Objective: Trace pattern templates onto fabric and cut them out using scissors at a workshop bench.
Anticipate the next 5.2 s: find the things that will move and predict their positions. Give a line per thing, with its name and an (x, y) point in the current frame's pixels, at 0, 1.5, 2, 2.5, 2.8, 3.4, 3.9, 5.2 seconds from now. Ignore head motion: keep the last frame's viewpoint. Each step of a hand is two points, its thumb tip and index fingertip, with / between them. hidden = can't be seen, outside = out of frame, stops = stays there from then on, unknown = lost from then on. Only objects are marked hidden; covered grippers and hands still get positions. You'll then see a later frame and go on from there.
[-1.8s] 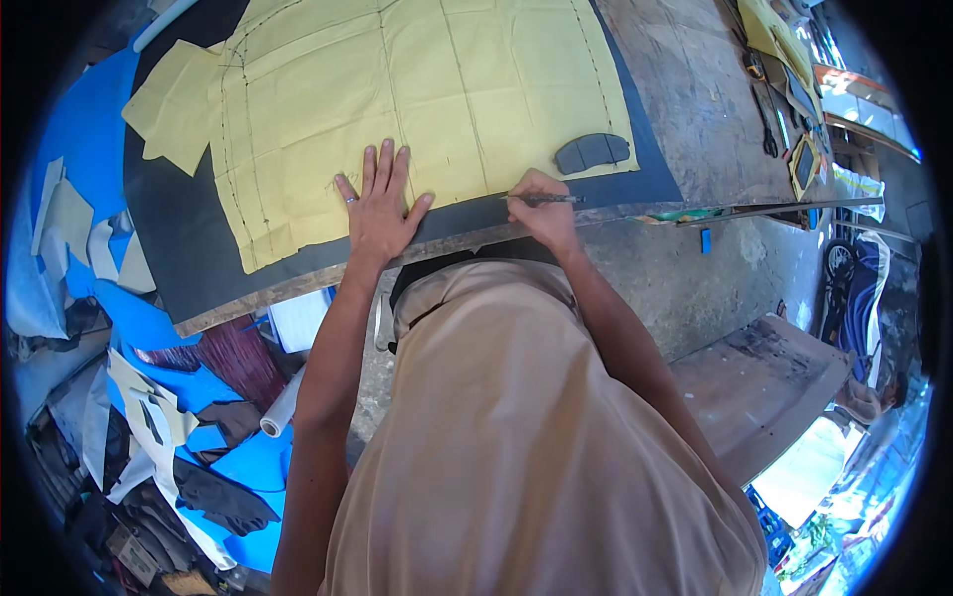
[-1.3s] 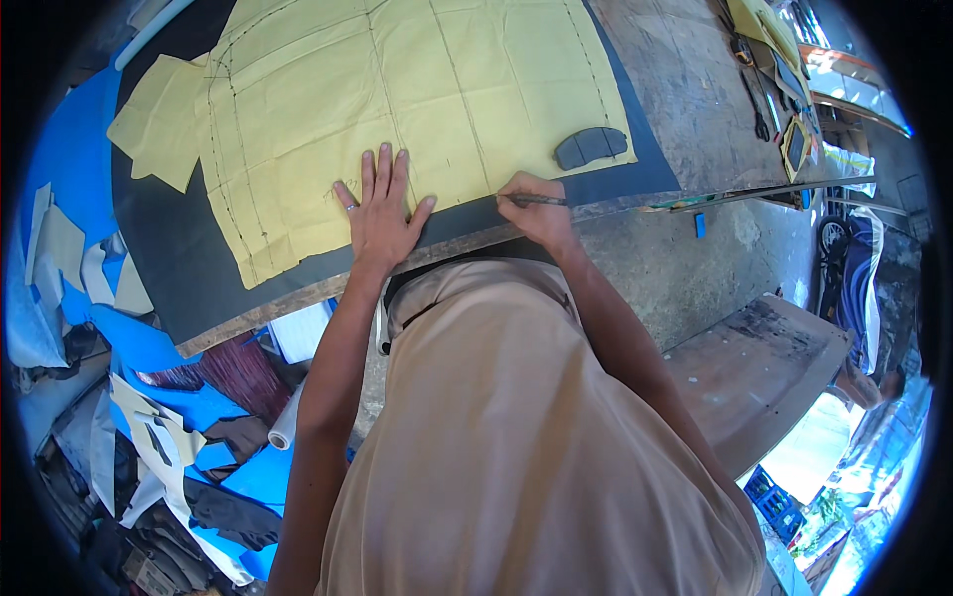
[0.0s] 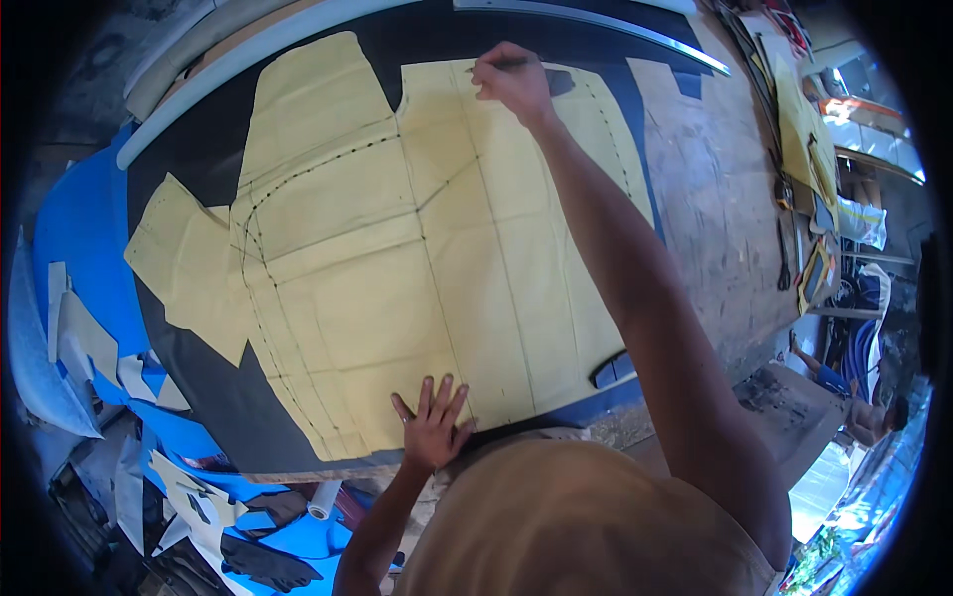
black pen: (503, 63) (477, 37) (701, 217) (715, 270) (723, 277) stops
large black-handled scissors: (783, 261) (783, 261) (783, 261) (783, 261) (783, 261) (784, 320) (680, 436) (675, 417)
left hand: (472, 422)/(462, 385) (457, 119)/(445, 80) (470, 154)/(465, 114) (584, 344)/(588, 322) (601, 347)/(607, 325) (640, 379)/(644, 352) (637, 383)/(644, 356) (633, 387)/(644, 363)
right hand: (482, 73)/(480, 69) (454, 54)/(458, 55) (661, 224)/(658, 224) (715, 278)/(720, 275) (767, 268)/(772, 258) (774, 324)/(772, 307) (664, 449)/(659, 419) (651, 432)/(654, 401)

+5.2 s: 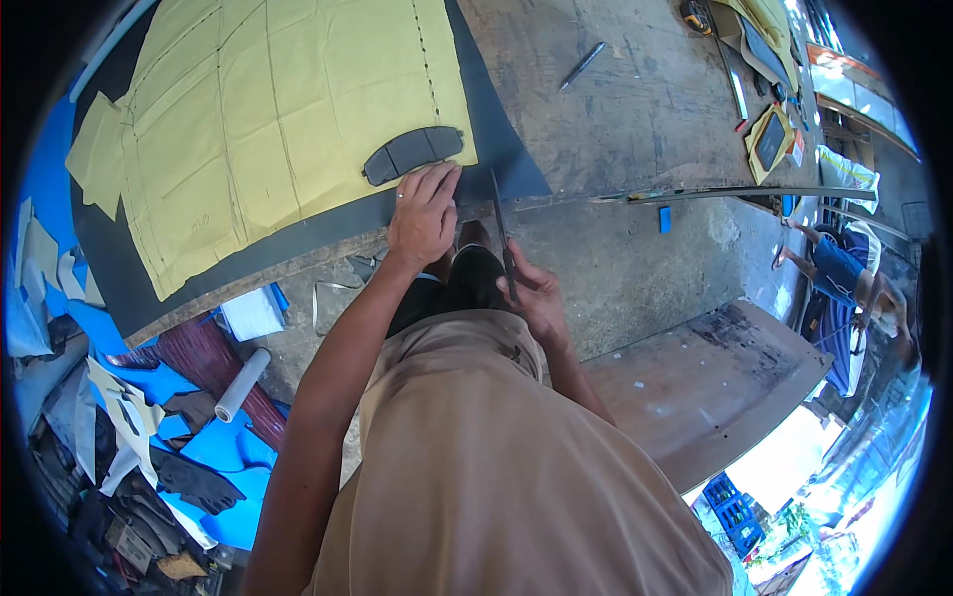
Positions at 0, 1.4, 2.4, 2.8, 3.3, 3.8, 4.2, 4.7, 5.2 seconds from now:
large black-handled scissors: (503, 238) (501, 197) (490, 141) (480, 103) (473, 54) (463, 13) outside outside (481, 9)
left hand: (453, 205)/(461, 168) (486, 234)/(497, 202) (497, 239)/(504, 216) (498, 238)/(505, 212) (498, 243)/(510, 207) (498, 247)/(513, 214) (498, 250)/(514, 221) (501, 256)/(518, 236) (402, 47)/(414, 26)
right hand: (500, 285)/(509, 245) (504, 242)/(510, 205) (489, 206)/(499, 169) (479, 166)/(491, 135) (472, 119)/(481, 89) (469, 75)/(472, 46) (465, 52)/(467, 27) (472, 35)/(478, 17) (523, 96)/(512, 71)

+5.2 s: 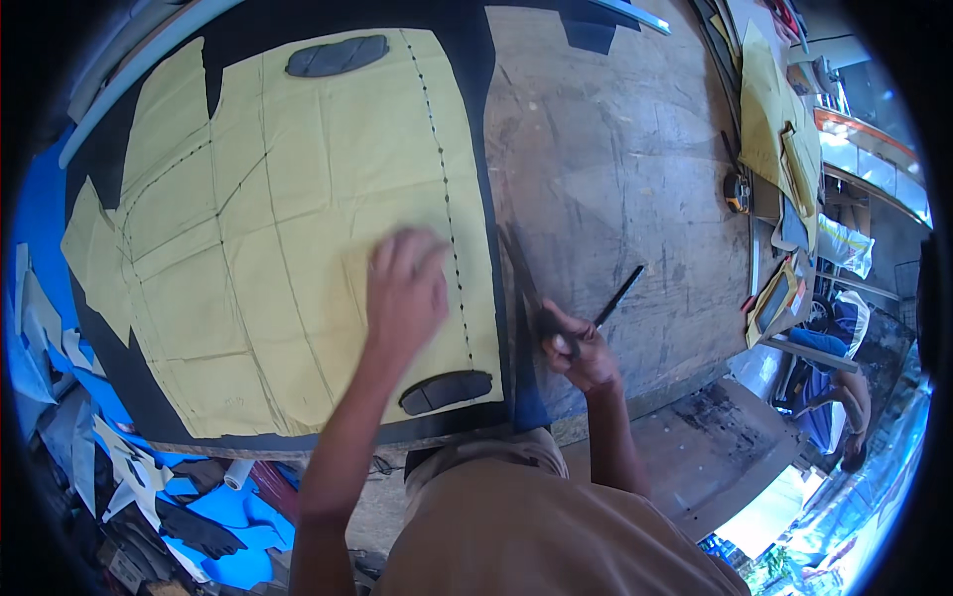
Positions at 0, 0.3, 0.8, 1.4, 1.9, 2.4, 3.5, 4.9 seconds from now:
large black-handled scissors: (533, 295) (516, 260) (506, 240) (507, 228) (508, 210) (503, 198) (495, 152) (482, 91)
left hand: (436, 277)/(450, 253) (418, 137)/(431, 124) (426, 118)/(437, 106) (428, 117)/(437, 105) (424, 118)/(438, 103) stops
right hand: (552, 342)/(544, 299) (525, 313)/(524, 268) (496, 295)/(512, 245) (496, 285)/(515, 233) (496, 264)/(515, 213) (493, 255)/(511, 203) (489, 208)/(504, 165) (489, 138)/(488, 97)

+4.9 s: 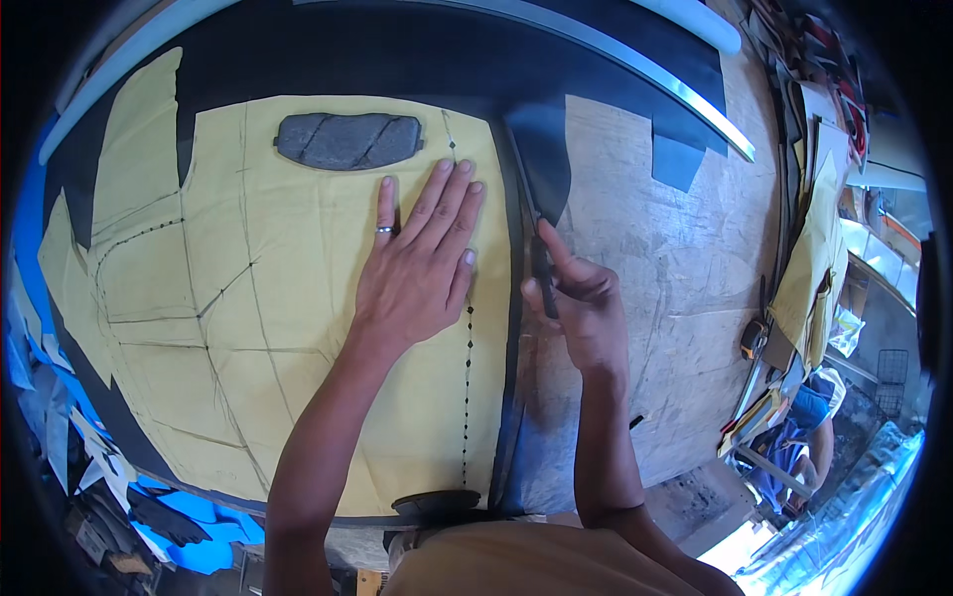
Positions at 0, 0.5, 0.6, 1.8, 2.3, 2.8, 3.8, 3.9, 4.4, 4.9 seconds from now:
large black-handled scissors: (535, 219) (561, 209) (571, 194) (523, 106) (483, 93) (425, 80) (340, 70) (336, 70) (342, 66) (676, 192)
right hand: (529, 291)/(540, 228) (592, 257)/(573, 205) (601, 241)/(581, 190) (570, 153)/(539, 121) (529, 128)/(501, 98) (473, 115)/(447, 87) (377, 92)/(359, 70) (374, 91)/(354, 70) (391, 92)/(374, 76) (693, 221)/(670, 185)

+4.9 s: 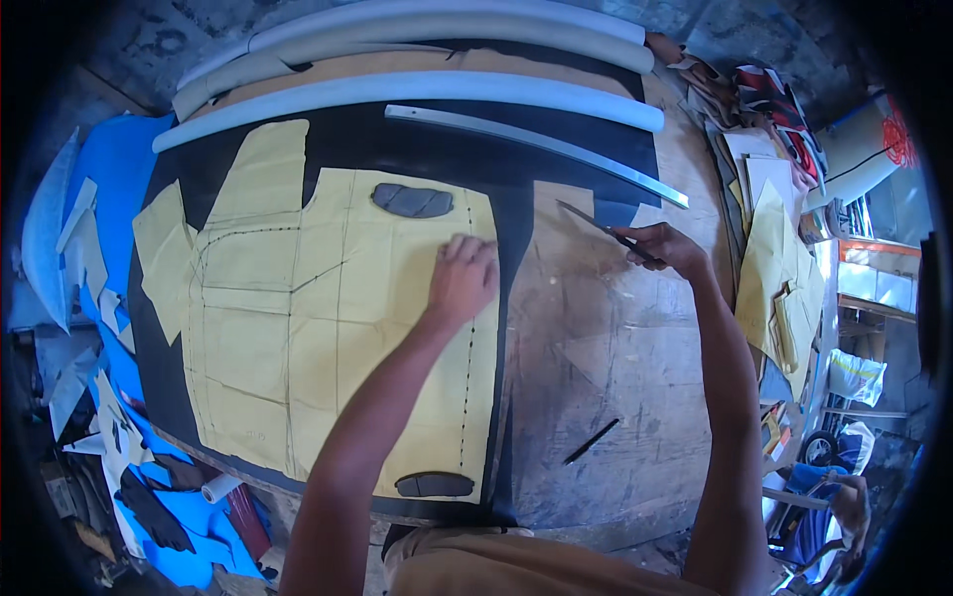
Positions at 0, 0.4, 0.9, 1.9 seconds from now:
large black-handled scissors: (612, 234) (558, 206) (543, 198) (632, 326)
left hand: (491, 268)/(492, 241) (514, 262)/(508, 245) (505, 251)/(509, 237) (348, 575)/(342, 566)
right hand: (625, 250)/(609, 232) (585, 216)/(565, 207) (573, 211)/(551, 203) (637, 384)/(625, 367)

